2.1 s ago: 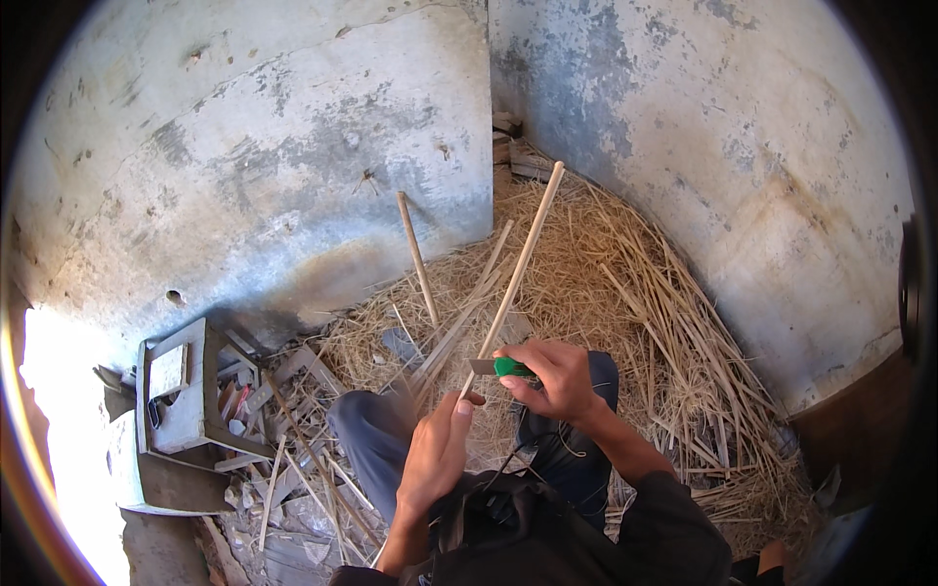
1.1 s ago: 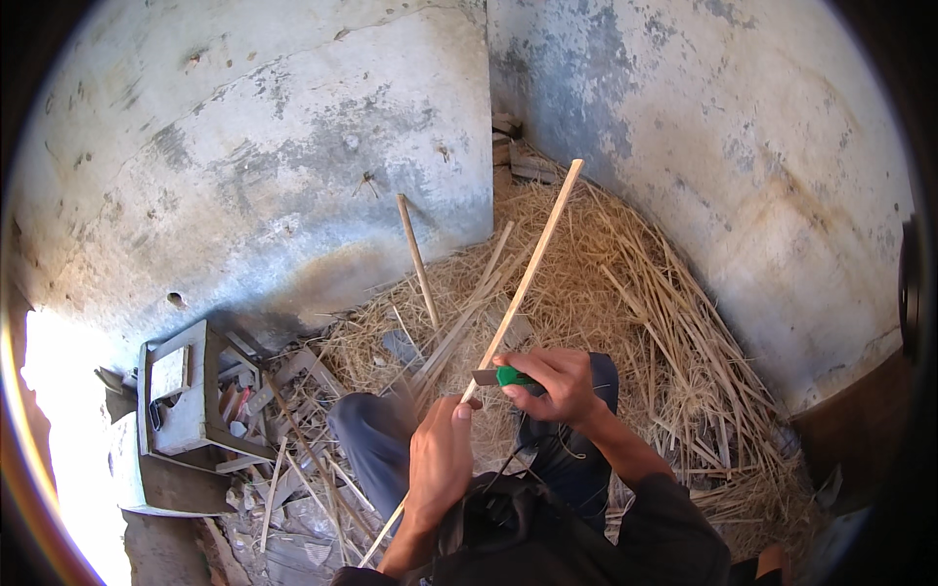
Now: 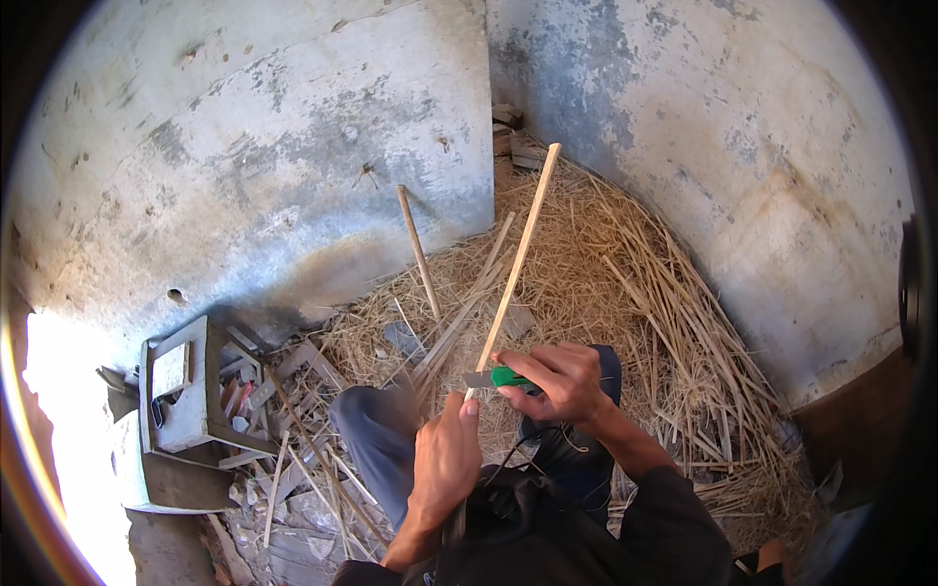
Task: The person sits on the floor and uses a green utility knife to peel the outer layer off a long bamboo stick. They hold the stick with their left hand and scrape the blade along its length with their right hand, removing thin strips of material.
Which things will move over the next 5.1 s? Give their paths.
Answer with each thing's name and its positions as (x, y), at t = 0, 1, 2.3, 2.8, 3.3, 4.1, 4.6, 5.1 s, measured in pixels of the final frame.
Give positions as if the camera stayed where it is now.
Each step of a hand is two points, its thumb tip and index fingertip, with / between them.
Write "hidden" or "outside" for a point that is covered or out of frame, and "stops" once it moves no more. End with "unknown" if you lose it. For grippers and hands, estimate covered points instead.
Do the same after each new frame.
long split bamboo stick: (498, 319) (502, 317) (498, 331) (487, 345) (488, 369) (483, 318) (488, 313) (493, 311)
green utility knife: (503, 378) (500, 383) (515, 365) (540, 302) (596, 215) (500, 355) (495, 373) (501, 368)
left hand: (471, 403)/(468, 413) (475, 409)/(465, 408) (467, 422)/(457, 431) (455, 435)/(448, 451) (453, 453)/(444, 468) (455, 406)/(460, 414) (464, 406)/(454, 406) (465, 409)/(456, 412)
right hand: (501, 383)/(501, 358) (495, 389)/(496, 367) (511, 375)/(514, 345) (535, 311)/(539, 291) (586, 216)/(588, 213) (494, 367)/(500, 343) (491, 385)/(497, 357) (496, 377)/(503, 352)

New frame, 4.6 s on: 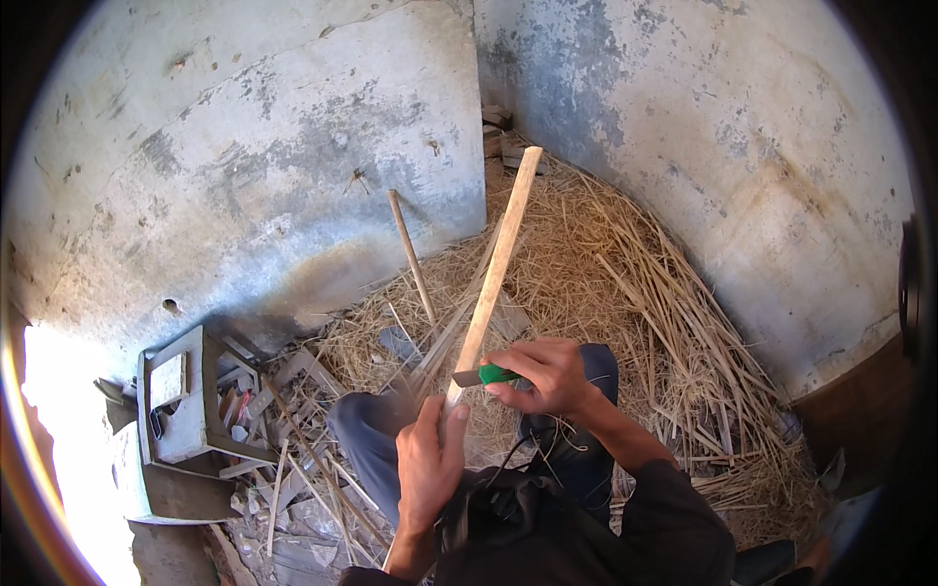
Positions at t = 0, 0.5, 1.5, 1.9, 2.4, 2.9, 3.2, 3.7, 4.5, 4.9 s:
long split bamboo stick: (482, 315) (487, 314) (473, 333) (479, 327) (482, 324) (488, 316) (488, 337) (483, 355) (488, 371) (453, 354)
green utility knife: (491, 375) (497, 370) (503, 362) (491, 376) (501, 379) (497, 383) (541, 315) (540, 303) (577, 238) (580, 253)
left hand: (460, 409)/(451, 410) (461, 412)/(453, 415) (446, 423)/(457, 434) (457, 422)/(449, 429) (465, 421)/(450, 423) (469, 420)/(454, 427) (467, 430)/(451, 441) (463, 441)/(450, 449) (458, 453)/(448, 467) (435, 432)/(438, 448)
right hand: (487, 387)/(492, 360) (491, 379)/(498, 354) (495, 376)/(497, 350) (490, 387)/(489, 360) (497, 388)/(497, 361) (491, 396)/(491, 366) (533, 325)/(533, 303) (532, 313)/(533, 291) (568, 241)/(570, 225) (566, 262)/(569, 254)

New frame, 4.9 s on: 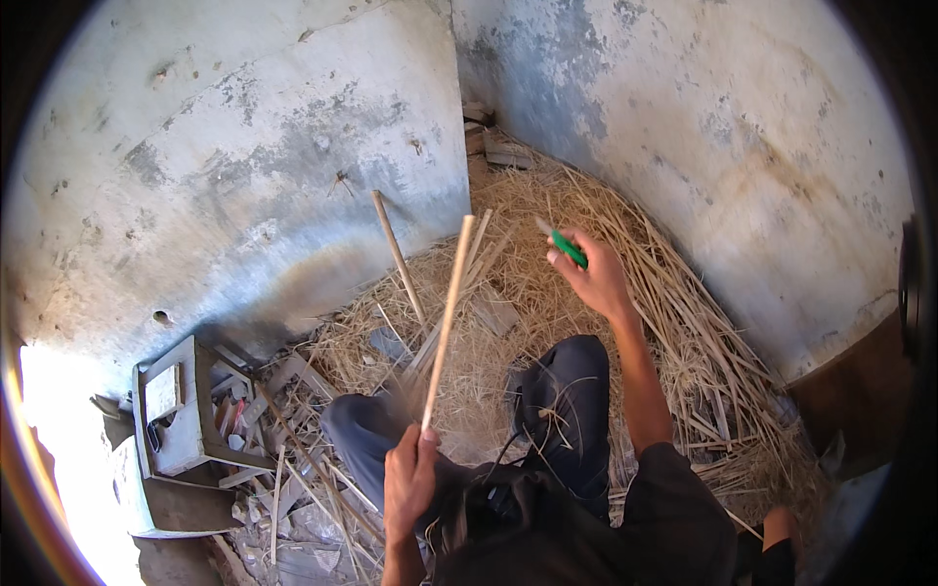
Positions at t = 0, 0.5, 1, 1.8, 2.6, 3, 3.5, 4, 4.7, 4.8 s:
long split bamboo stick: (441, 352) (425, 345) (417, 347) (402, 338) (470, 328) (446, 306) (457, 285) (461, 285) (462, 324) (454, 316)
green utility knife: (564, 245) (561, 353) (558, 342) (530, 309) (529, 273) (494, 324) (471, 369) (476, 365) (534, 295) (507, 327)
left hand: (428, 430)/(432, 447) (413, 423)/(423, 441) (409, 425)/(420, 443) (396, 420)/(414, 434) (444, 439)/(438, 432) (420, 417)/(424, 423) (431, 403)/(434, 407) (431, 407)/(436, 415) (432, 430)/(439, 439) (427, 421)/(437, 431)
right hand: (551, 255)/(554, 246) (575, 389)/(564, 348) (572, 354)/(568, 340) (523, 319)/(522, 301) (489, 287)/(482, 294) (488, 336)/(486, 319) (464, 381)/(468, 356) (471, 376)/(475, 351) (528, 301)/(526, 287) (504, 333)/(501, 316)

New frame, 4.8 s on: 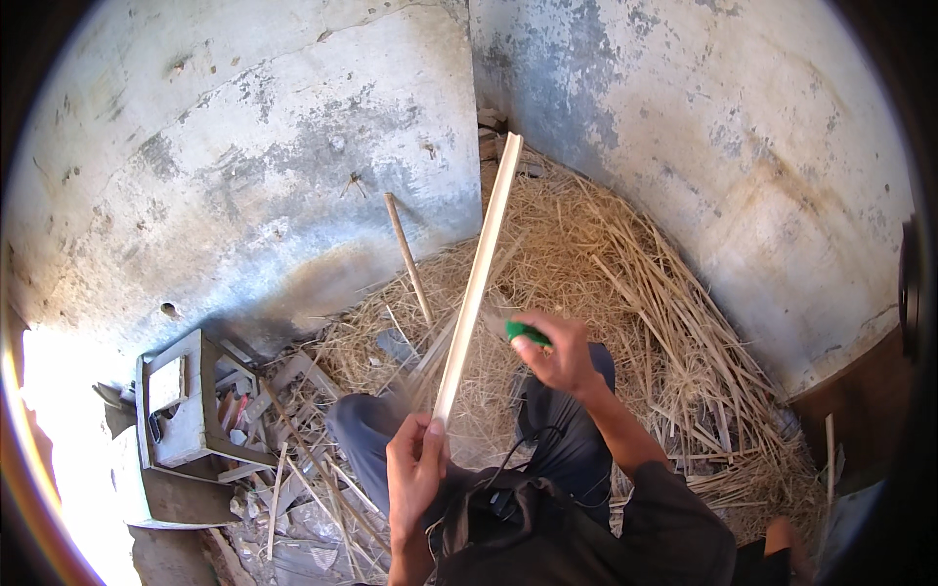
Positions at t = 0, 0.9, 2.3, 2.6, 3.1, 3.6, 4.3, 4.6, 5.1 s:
long split bamboo stick: (466, 319) (476, 293) (475, 348) (464, 356) (428, 313) (469, 358) (446, 290) (463, 287) (468, 289)
green utility knife: (517, 331) (485, 375) (548, 237) (568, 193) (554, 225) (520, 282) (481, 358) (470, 382) (474, 383)
left hand: (435, 422)/(444, 432) (434, 404)/(453, 423) (430, 449)/(441, 471) (419, 454)/(429, 471) (404, 415)/(409, 429) (434, 418)/(433, 425) (419, 406)/(426, 417) (428, 408)/(436, 419) (430, 411)/(443, 426)
right hand: (514, 338)/(512, 321) (481, 385)/(485, 360) (540, 240)/(542, 234) (560, 192)/(563, 193) (543, 233)/(548, 229) (521, 292)/(526, 278) (476, 369)/(474, 346) (469, 396)/(471, 369) (475, 393)/(479, 369)

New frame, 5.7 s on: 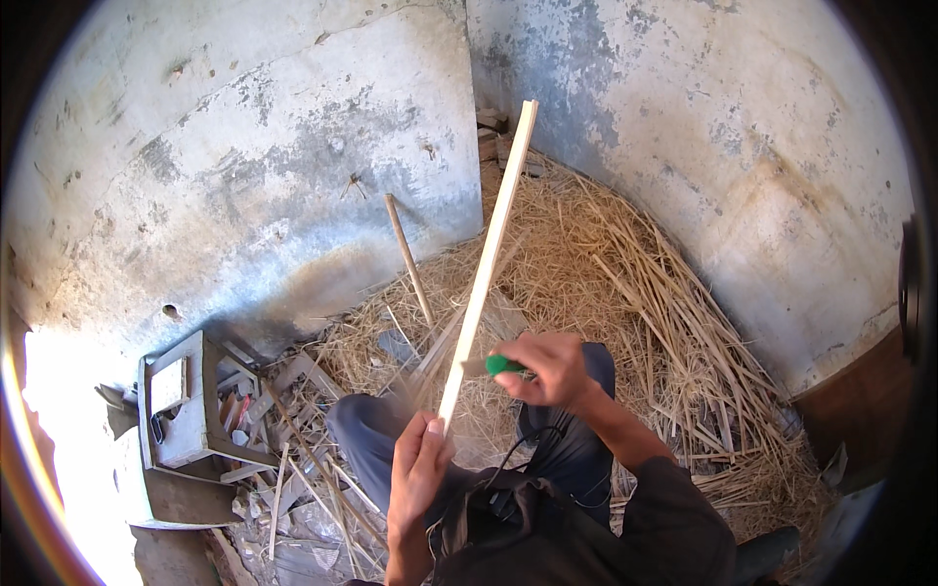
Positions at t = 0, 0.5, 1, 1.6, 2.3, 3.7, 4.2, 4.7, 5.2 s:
long split bamboo stick: (476, 302) (478, 292) (489, 314) (477, 302) (480, 327) (392, 379) (452, 299) (469, 290) (481, 324)
green utility knife: (497, 363) (477, 390) (521, 331) (480, 389) (506, 348) (566, 222) (482, 356) (474, 374) (545, 278)
left hand: (436, 420)/(447, 437) (437, 416)/(451, 431) (441, 428)/(450, 448) (434, 422)/(443, 440) (430, 440)/(440, 457) (374, 465)/(385, 480) (420, 402)/(429, 410) (432, 404)/(439, 418) (436, 427)/(443, 443)
right hand: (494, 373)/(498, 352) (475, 401)/(483, 377) (517, 339)/(519, 324) (480, 397)/(483, 376) (501, 358)/(510, 337) (558, 223)/(563, 227) (479, 366)/(479, 343) (472, 385)/(477, 360) (541, 282)/(541, 270)

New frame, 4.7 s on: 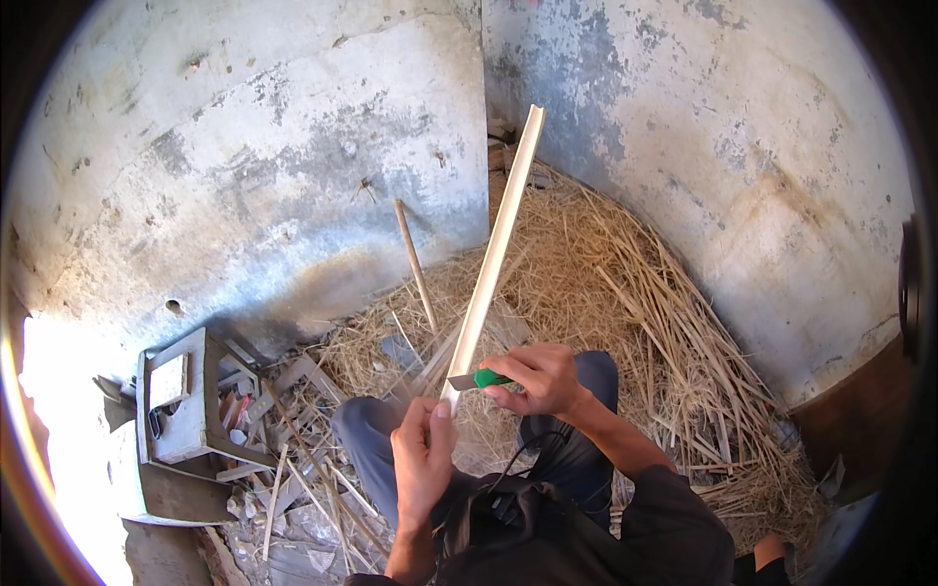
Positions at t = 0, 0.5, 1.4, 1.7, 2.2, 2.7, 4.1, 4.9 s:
long split bamboo stick: (482, 296) (491, 330) (489, 300) (485, 313) (485, 331) (504, 323) (516, 270) (507, 295)
green utility knife: (485, 378) (556, 287) (497, 366) (514, 333) (556, 298) (543, 301) (503, 369) (564, 273)
left hand: (442, 406)/(448, 421) (444, 430)/(451, 446) (451, 415)/(445, 426) (445, 425)/(441, 437) (446, 444)/(446, 456) (464, 427)/(458, 430) (453, 409)/(462, 433) (451, 438)/(450, 458)
right hand: (482, 388)/(488, 364) (552, 290)/(552, 278) (496, 370)/(503, 349) (510, 341)/(514, 322) (550, 301)/(545, 295) (514, 319)/(506, 319) (501, 381)/(506, 357) (560, 279)/(564, 268)

